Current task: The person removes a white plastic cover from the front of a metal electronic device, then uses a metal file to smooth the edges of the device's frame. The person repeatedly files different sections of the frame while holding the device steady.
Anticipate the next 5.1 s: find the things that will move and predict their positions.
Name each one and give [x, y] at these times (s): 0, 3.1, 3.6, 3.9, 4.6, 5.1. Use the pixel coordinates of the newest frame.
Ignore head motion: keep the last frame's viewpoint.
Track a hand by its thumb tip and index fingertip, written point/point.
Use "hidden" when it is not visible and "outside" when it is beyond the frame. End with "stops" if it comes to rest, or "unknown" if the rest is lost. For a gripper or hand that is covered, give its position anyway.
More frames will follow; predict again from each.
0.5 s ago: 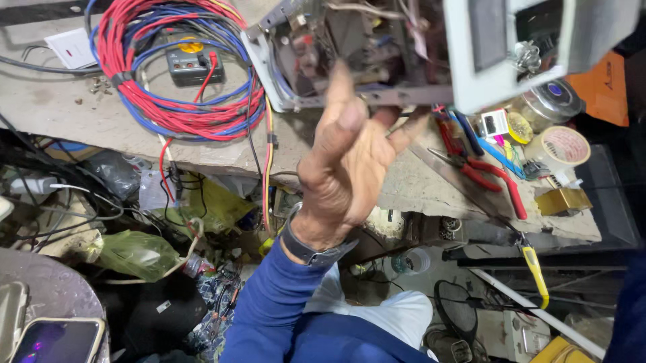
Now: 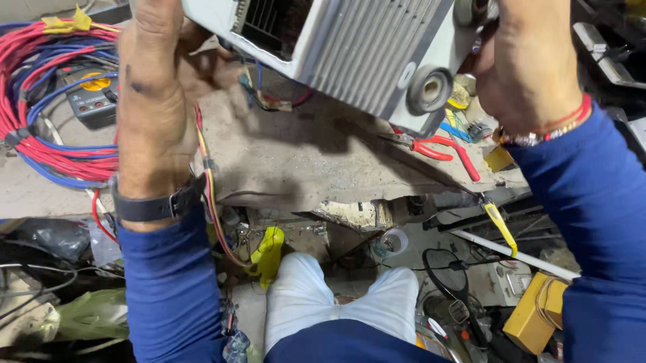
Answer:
grey metal welding machine: [353, 50] hidden hidden hidden [335, 80] [339, 83]
flat metal file: [424, 167] [421, 193] [412, 198] [409, 207] [423, 209] [418, 209]
right hand: outside [422, 222]/[417, 209] [426, 203]/[395, 211] [424, 210]/[395, 217] [433, 227]/[422, 214] [425, 229]/[417, 215]

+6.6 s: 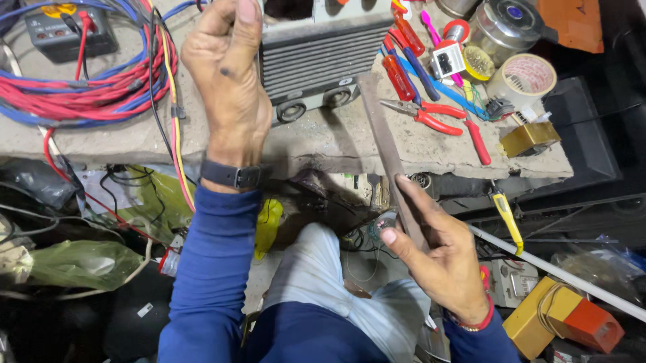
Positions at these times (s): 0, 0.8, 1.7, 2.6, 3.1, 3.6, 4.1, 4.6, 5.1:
grey metal welding machine: [313, 45] outside outside outside outside outside outside outside outside
flat metal file: [392, 166] [349, 95] [339, 76] [344, 103] [332, 69] [324, 66] [338, 100] [320, 31] [346, 22]
left hand: [250, 8]/[256, 5] [276, 52]/[283, 46] [299, 56]/[287, 41] [301, 57]/[281, 27] [305, 49]/[285, 29] [303, 63]/[285, 22] [313, 68]/[294, 29] [329, 56]/[303, 34] [298, 8]/outside
right hand: [387, 233]/[404, 179] [372, 176]/[375, 117] [343, 131]/[341, 57] [344, 209]/[363, 142] [317, 137]/[346, 72] [311, 130]/[329, 72] [339, 179]/[357, 149] [320, 87]/[339, 24] [339, 80]/[359, 35]

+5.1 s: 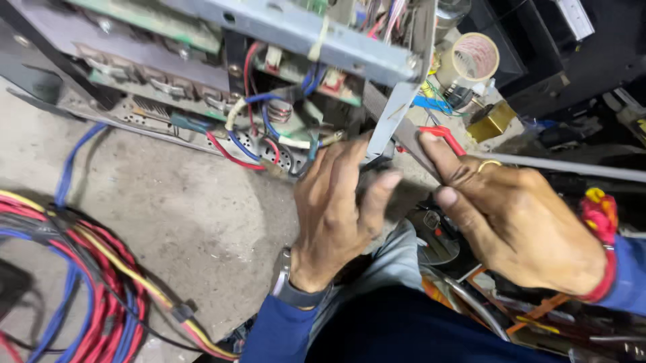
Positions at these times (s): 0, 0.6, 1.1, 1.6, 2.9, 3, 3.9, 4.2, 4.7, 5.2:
grey metal welding machine: [222, 61] [217, 5] [236, 6] outside outside outside outside outside [253, 1] [244, 10]
flat metal file: [409, 136] [414, 148] [420, 176] [432, 149] [441, 187] [440, 158] [456, 185] [429, 187] [421, 181] [425, 189]
left hand: [386, 167]/[367, 142] [377, 146]/[359, 153] [377, 148]/[366, 156] [373, 137]/[365, 144] [382, 140]/[370, 147] [383, 141]/[371, 147] [371, 141]/[361, 147] [375, 139]/[364, 145] [368, 139]/[353, 149] [358, 142]/[344, 154]
right hand: [449, 205]/[433, 147] [430, 210]/[429, 145] [438, 238]/[438, 178] [447, 203]/[445, 134] [461, 230]/[456, 163] [460, 222]/[455, 161] [475, 229]/[465, 156] [463, 231]/[449, 168] [465, 261]/[455, 209] [471, 259]/[450, 199]

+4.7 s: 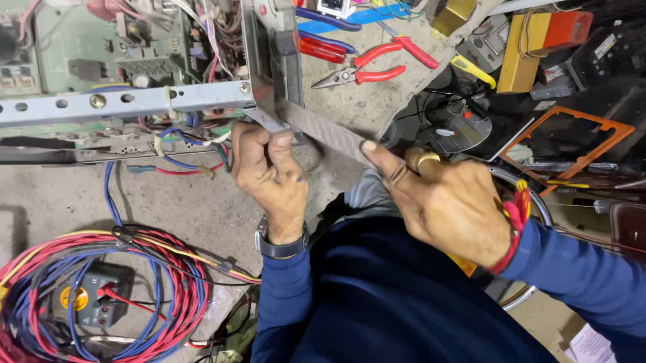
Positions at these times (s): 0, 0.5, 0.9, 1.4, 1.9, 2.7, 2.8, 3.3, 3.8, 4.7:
grey metal welding machine: [136, 76] [136, 82] [146, 70] [137, 73] [142, 86] [143, 70] [145, 79] [167, 79] [166, 74] [148, 78]
flat metal file: [348, 143] [352, 150] [350, 147] [344, 144] [327, 124] [335, 117] [359, 154] [325, 114] [364, 135] [343, 144]
left hand: [282, 131]/[277, 141] [280, 132]/[275, 145] [279, 128]/[277, 135] [284, 124]/[284, 128] [282, 128]/[281, 130] [286, 123]/[286, 124] [289, 129]/[289, 130] [297, 122]/[294, 131] [287, 119]/[285, 129] [292, 126]/[290, 132]
right hand: [401, 199]/[379, 160] [405, 196]/[372, 154] [399, 204]/[374, 155] [389, 186]/[360, 138] [367, 175]/[339, 130] [387, 177]/[367, 143] [406, 194]/[384, 152] [385, 160]/[355, 108] [394, 173]/[365, 124] [395, 180]/[367, 135]

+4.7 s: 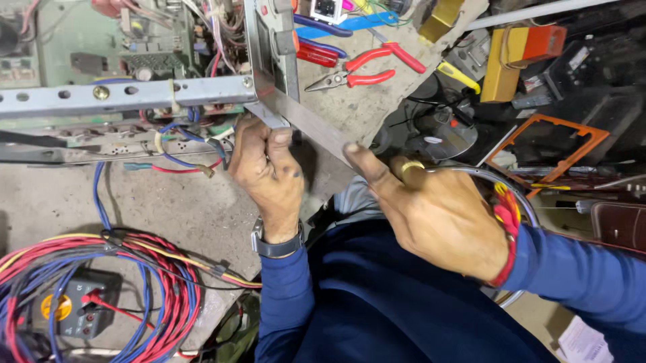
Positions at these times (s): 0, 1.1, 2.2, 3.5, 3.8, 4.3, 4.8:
grey metal welding machine: [136, 73] [158, 70] [164, 70] [165, 66] [158, 65] [161, 55] [173, 50]
flat metal file: [333, 141] [348, 145] [318, 126] [341, 133] [344, 124] [355, 151] [316, 119]
left hand: [283, 124]/[280, 131] [274, 122]/[274, 129] [272, 119]/[274, 124] [277, 125]/[274, 133] [285, 118]/[282, 130] [292, 119]/[288, 128] [302, 120]/[298, 129]
right hand: [386, 177]/[357, 132] [402, 185]/[369, 142] [375, 178]/[348, 133] [378, 186]/[356, 138] [370, 171]/[342, 121] [373, 181]/[350, 128] [370, 177]/[354, 141]

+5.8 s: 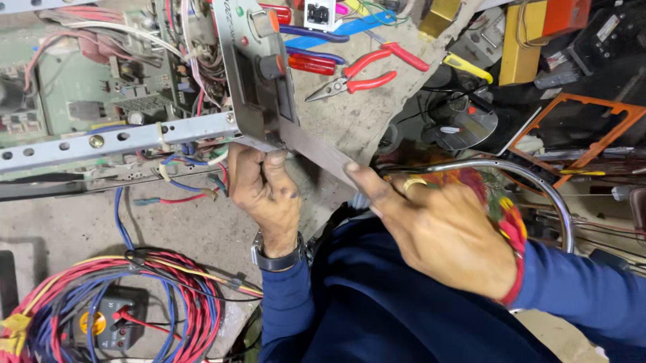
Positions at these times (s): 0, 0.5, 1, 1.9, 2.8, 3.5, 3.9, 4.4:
grey metal welding machine: [131, 91] [127, 88] [166, 84] [192, 110] [158, 97] [149, 108] [157, 99] [147, 94]
flat metal file: [338, 163] [306, 128] [336, 147] [354, 155] [341, 150] [328, 144] [301, 127] [309, 124]
left hand: [277, 142]/[274, 151] [273, 142]/[270, 151] [259, 147]/[254, 153] [262, 147]/[256, 144] [273, 137]/[269, 145] [263, 138]/[258, 146] [267, 134]/[264, 143] [259, 141]/[258, 153]
right hand: [374, 190]/[346, 146] [368, 175]/[342, 132] [383, 192]/[345, 141] [395, 177]/[355, 139] [381, 186]/[347, 138] [361, 176]/[328, 133] [364, 173]/[333, 130] [369, 176]/[353, 145]

